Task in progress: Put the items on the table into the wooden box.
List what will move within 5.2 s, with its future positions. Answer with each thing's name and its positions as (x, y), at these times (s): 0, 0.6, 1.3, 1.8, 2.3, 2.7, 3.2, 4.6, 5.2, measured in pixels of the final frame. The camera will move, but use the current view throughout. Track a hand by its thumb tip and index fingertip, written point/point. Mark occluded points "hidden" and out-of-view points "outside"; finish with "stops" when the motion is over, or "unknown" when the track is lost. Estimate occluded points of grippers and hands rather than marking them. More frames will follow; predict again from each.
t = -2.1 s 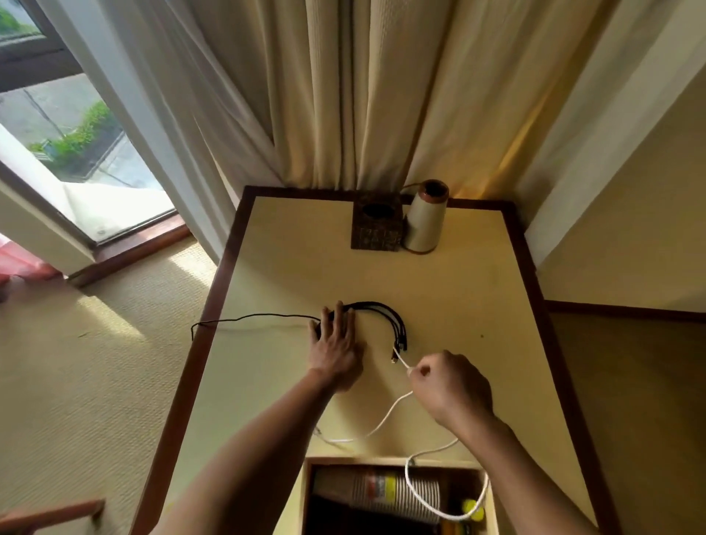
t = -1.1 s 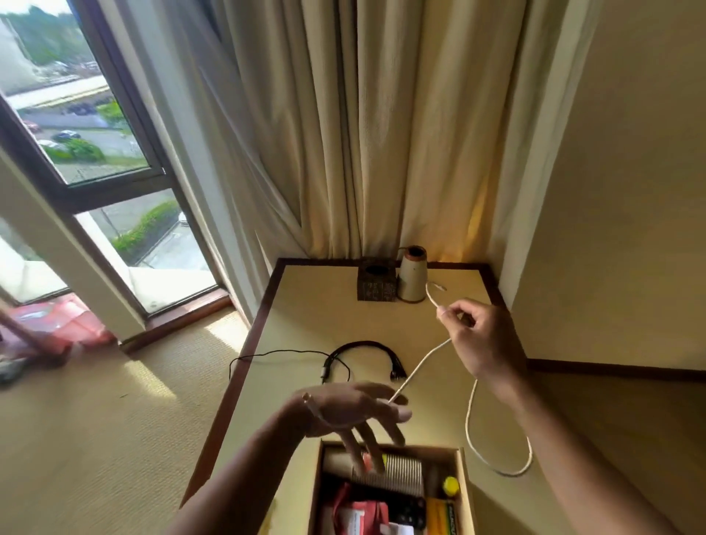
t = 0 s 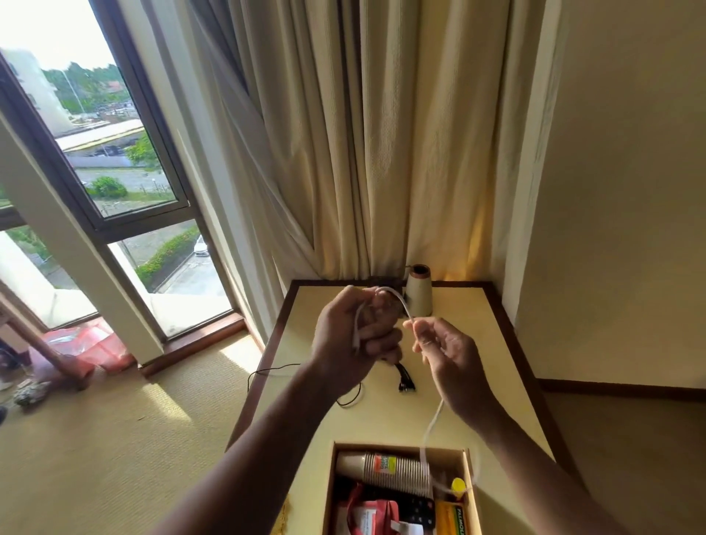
white cable: (406, 314) (422, 329) (411, 302) (435, 346) (418, 281) (417, 315) (408, 292) (404, 297) (387, 261)
left hand: (380, 295)/(383, 312) (412, 305)/(408, 323) (397, 256)/(423, 255) (416, 315)/(409, 336) (397, 289)/(387, 303) (384, 325)/(382, 338) (380, 259)/(394, 267) (401, 290)/(399, 315) (408, 287)/(406, 288)
right hand: (419, 326)/(406, 323) (414, 334)/(410, 327) (408, 333)/(397, 352) (452, 315)/(408, 354) (413, 325)/(409, 316) (479, 292)/(468, 295) (383, 352)/(392, 307) (436, 298)/(434, 288) (401, 348)/(381, 337)

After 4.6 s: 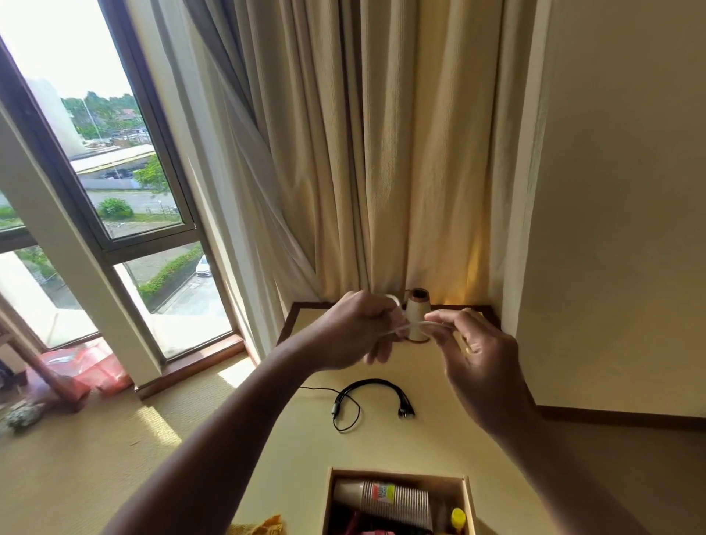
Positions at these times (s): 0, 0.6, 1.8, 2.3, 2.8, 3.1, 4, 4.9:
white cable: (402, 322) (385, 288) (394, 363) (406, 353) (399, 351) (393, 357) (415, 442) outside
left hand: (398, 315)/(396, 340) (405, 313)/(403, 314) (391, 317)/(391, 353) (398, 326)/(404, 350) (384, 316)/(397, 334) (384, 323)/(397, 341) (401, 409)/(412, 427) (356, 486)/(349, 463)
right hand: (431, 323)/(430, 314) (398, 372)/(379, 362) (409, 353)/(398, 337) (391, 377)/(401, 357) (408, 372)/(412, 354) (410, 374)/(409, 364) (415, 448)/(425, 434) outside

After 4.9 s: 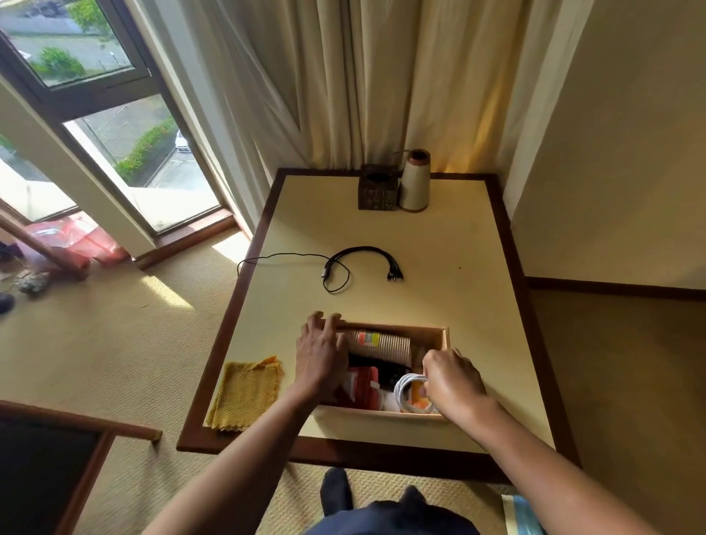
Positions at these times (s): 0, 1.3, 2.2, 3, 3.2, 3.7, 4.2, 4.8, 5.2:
white cable: (413, 393) (404, 379) (419, 391) (428, 389) (428, 389) (416, 390) (411, 390) (413, 396) (420, 395)
left hand: (344, 333)/(338, 316) (398, 353)/(383, 378) (398, 375)/(399, 387) (408, 388)/(411, 384) (408, 385)/(410, 379) (397, 385)/(407, 381) (388, 393)/(397, 381) (390, 394)/(400, 383) (385, 396)/(394, 386)
right hand: (432, 379)/(429, 375) (411, 378)/(401, 383) (430, 371)/(427, 356) (434, 397)/(435, 366) (427, 396)/(429, 358) (414, 398)/(410, 362) (418, 396)/(401, 366) (434, 390)/(402, 374) (436, 386)/(419, 375)

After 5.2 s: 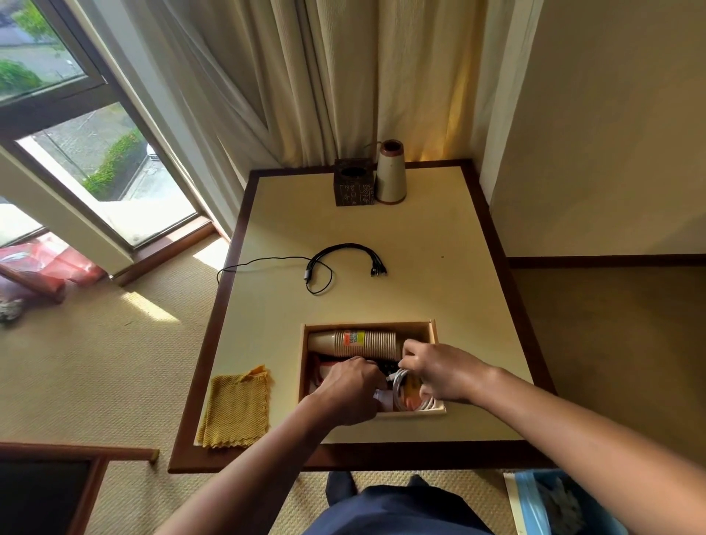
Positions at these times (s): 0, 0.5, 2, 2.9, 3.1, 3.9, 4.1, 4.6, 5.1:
white cable: (410, 390) (410, 391) (410, 374) stops
black multi-connector cable: (323, 252) (323, 252) (323, 252) (371, 263) (404, 271) (377, 162) (365, 121) (396, 123) (341, 236)
left hand: (376, 395)/(385, 384) (380, 394)/(387, 386) (343, 318)/(337, 330) (361, 276)/(370, 295) (391, 234)/(406, 267) (319, 155)/(313, 167) (307, 98)/(313, 98) (397, 112)/(396, 126) (357, 165)/(346, 177)
right hand: (426, 380)/(408, 370) (427, 362)/(415, 366) (370, 254)/(379, 256) (421, 259)/(415, 246) (401, 282)/(405, 267) (393, 187)/(385, 200) (374, 186)/(360, 200) (348, 207)/(352, 236) (378, 203)/(387, 245)

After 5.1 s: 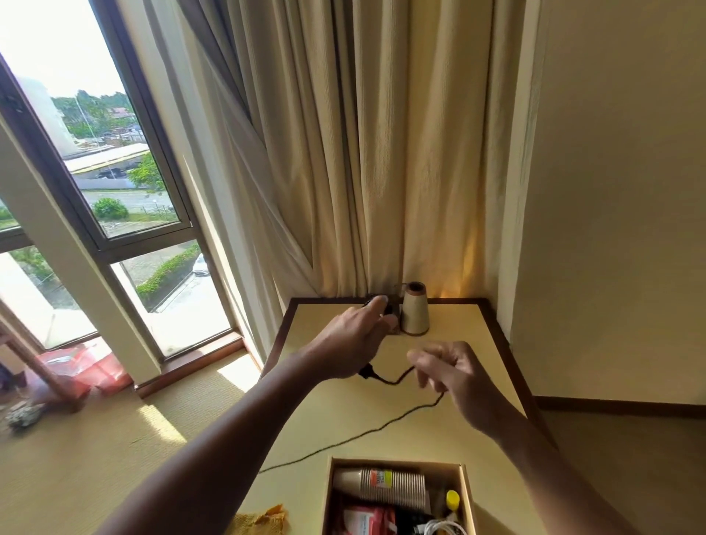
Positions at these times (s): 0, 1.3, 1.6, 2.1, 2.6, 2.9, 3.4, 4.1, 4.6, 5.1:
black multi-connector cable: (375, 370) (391, 326) (403, 335) (366, 292) (398, 348) (383, 287) (396, 367) (383, 330) (370, 317) (394, 347)
left hand: (393, 316)/(383, 323) (386, 314)/(386, 342) (395, 317)/(400, 334) (387, 310)/(387, 315) (381, 330)/(389, 346) (400, 303)/(403, 311) (391, 333)/(394, 368) (357, 300)/(370, 323) (378, 321)/(377, 335) (388, 331)/(393, 340)
right hand: (412, 351)/(419, 385) (418, 322)/(409, 324) (429, 307)/(419, 310) (372, 361)/(365, 370) (419, 313)/(413, 317) (377, 368)/(369, 369) (412, 327)/(395, 329) (430, 328)/(421, 338) (380, 377)/(371, 366) (389, 344)/(397, 330)

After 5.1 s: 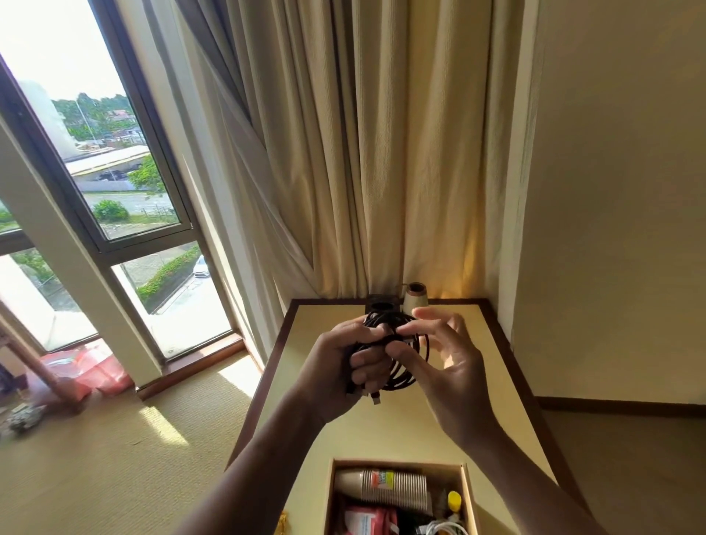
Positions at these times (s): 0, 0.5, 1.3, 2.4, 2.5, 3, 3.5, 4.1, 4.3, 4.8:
black multi-connector cable: (395, 347) (404, 342) (401, 348) (433, 506) (435, 515) outside stops
left hand: (389, 332)/(394, 340) (397, 339)/(406, 334) (398, 337)/(396, 330) (432, 492)/(441, 487) (430, 508)/(442, 500) (433, 519)/(428, 491) (427, 523)/(426, 522) (414, 510)/(415, 504) (356, 512)/(346, 485) (329, 510)/(330, 498)
right hand: (390, 345)/(398, 331) (406, 339)/(423, 304) (402, 337)/(413, 315) (446, 472)/(430, 465) (452, 491)/(435, 483) (469, 514)/(442, 479) (464, 521)/(454, 519) (463, 530)/(456, 511) (475, 514)/(473, 493) (477, 518)/(463, 504)

